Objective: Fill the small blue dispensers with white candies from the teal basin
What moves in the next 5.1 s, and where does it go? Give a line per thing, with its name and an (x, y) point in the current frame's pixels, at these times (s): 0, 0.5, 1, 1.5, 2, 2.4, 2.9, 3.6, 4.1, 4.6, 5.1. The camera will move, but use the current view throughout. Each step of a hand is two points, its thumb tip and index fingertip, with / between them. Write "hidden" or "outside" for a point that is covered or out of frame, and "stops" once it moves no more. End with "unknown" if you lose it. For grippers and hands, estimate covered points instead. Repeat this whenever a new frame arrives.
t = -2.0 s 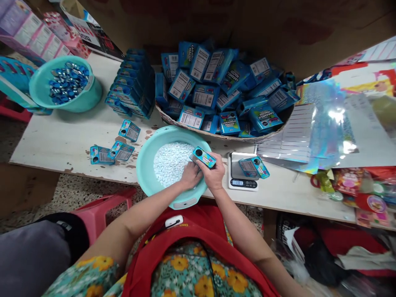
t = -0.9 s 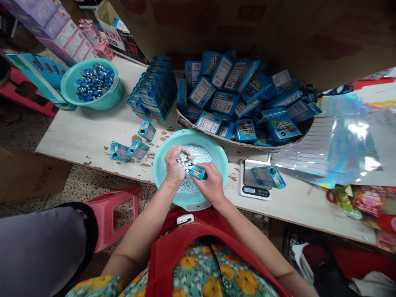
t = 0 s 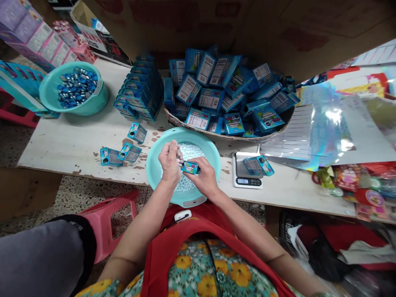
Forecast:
small blue candy dispenser: (189, 167) (190, 169) (189, 169) (212, 175) (280, 181) (322, 180) (328, 182) (325, 178) (324, 177) (329, 177) (326, 181)
left hand: (175, 140)/(178, 150) (176, 144)/(176, 153) (170, 144)/(172, 152) (184, 184)/(185, 181) (179, 159)/(181, 165) (195, 150)/(198, 159) (284, 132)/(274, 146) (286, 135)/(278, 148) (281, 132)/(272, 144) (248, 154)/(247, 161) (273, 157)/(271, 158)
right hand: (185, 172)/(187, 162) (184, 174)/(188, 164) (185, 175)/(189, 164) (210, 181)/(215, 168) (278, 190)/(283, 177) (325, 184)/(331, 177) (330, 184)/(334, 179) (327, 180)/(330, 174) (327, 179)/(329, 174) (332, 179)/(334, 174) (329, 183)/(329, 177)

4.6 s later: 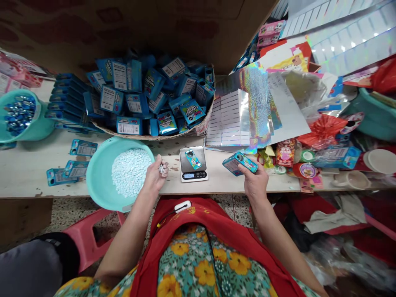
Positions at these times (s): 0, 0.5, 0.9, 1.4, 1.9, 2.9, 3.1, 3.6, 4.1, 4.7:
small blue candy dispenser: (241, 163) (240, 167) (240, 169) stops
left hand: (163, 155)/(165, 162) (190, 153)/(189, 155) (192, 154)/(191, 154) (194, 156)/(192, 153) (177, 161)/(174, 161) (180, 173)/(179, 176) (181, 175)/(179, 176) (183, 171)/(181, 174) (195, 156)/(190, 151) (193, 159)/(191, 162)
right hand: (240, 166)/(247, 159) (238, 170)/(245, 163) (238, 171)/(245, 164) stops

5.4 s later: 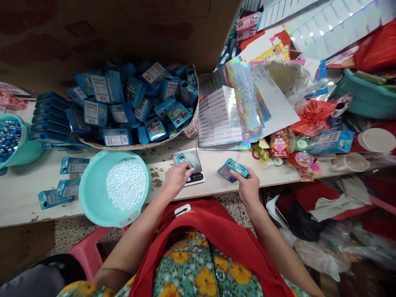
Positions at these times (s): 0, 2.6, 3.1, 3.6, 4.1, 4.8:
small blue candy dispenser: (233, 170) hidden hidden (112, 196) (105, 195) (139, 185)
small blue candy dispenser: (184, 162) (55, 178) stops
left hand: (193, 169)/(191, 170) (140, 205)/(131, 194) (108, 204)/(112, 204) (57, 198)/(70, 201) (49, 196)/(65, 201) (99, 192)/(102, 191)

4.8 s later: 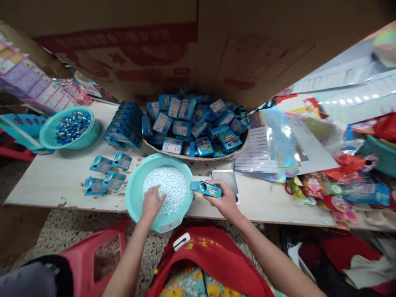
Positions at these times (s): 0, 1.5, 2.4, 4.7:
small blue candy dispenser: (207, 189) (229, 177) stops
small blue candy dispenser: hidden (286, 194) (269, 199) (277, 199)
left hand: (161, 187)/(160, 188) (214, 166)/(212, 160) (177, 205)/(175, 202) (177, 184)/(173, 183)
right hand: (204, 195)/(209, 185) (280, 197)/(287, 191) (266, 201)/(270, 197) (277, 201)/(280, 198)

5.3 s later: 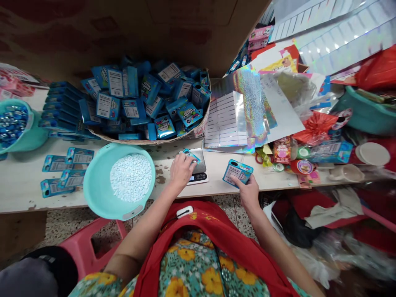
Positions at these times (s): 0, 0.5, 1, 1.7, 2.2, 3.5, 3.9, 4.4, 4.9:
small blue candy dispenser: (192, 157) (192, 157) (192, 157) (136, 175) (139, 173) (33, 194) stops
left hand: (196, 162)/(196, 160) (134, 180)/(132, 174) (141, 181)/(143, 179) (96, 178)/(102, 175) (105, 185)/(104, 178) (72, 186)/(73, 180) (149, 181)/(151, 180) (144, 188)/(140, 183) (148, 182)/(148, 184)
right hand: (232, 176)/(239, 172) (228, 170)/(237, 166) (203, 180)/(216, 166) (121, 189)/(123, 178) (121, 188)/(128, 174) (150, 190)/(162, 182) (148, 176)/(157, 165) (149, 177)/(154, 166) (162, 175)/(167, 164)

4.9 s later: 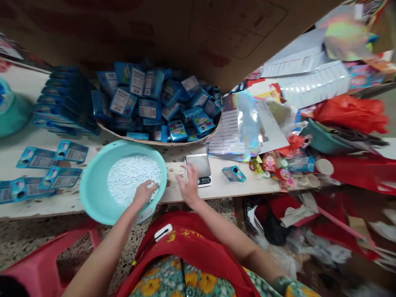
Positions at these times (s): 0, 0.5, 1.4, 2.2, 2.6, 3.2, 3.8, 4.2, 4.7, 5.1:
small blue candy dispenser: (234, 174) (237, 169) (141, 176) (146, 171) (154, 166) (147, 172) (139, 182) (139, 183) (139, 180) (136, 182)
left hand: (159, 183)/(157, 185) (132, 174)/(139, 173) (91, 169)/(102, 174) (84, 176)/(98, 176) (160, 182)/(160, 178) (135, 188)/(134, 193) (92, 174)/(101, 178) (93, 174)/(96, 178) (89, 174)/(96, 177) (84, 178)/(95, 177)
right hand: (181, 175)/(186, 165) (235, 171)/(243, 165) (125, 191)/(125, 179) (132, 182)/(134, 168) (145, 170)/(150, 161) (136, 178)/(140, 168) (126, 193)/(128, 182) (125, 191)/(126, 180) (123, 190)/(125, 180) (120, 193)/(121, 180)

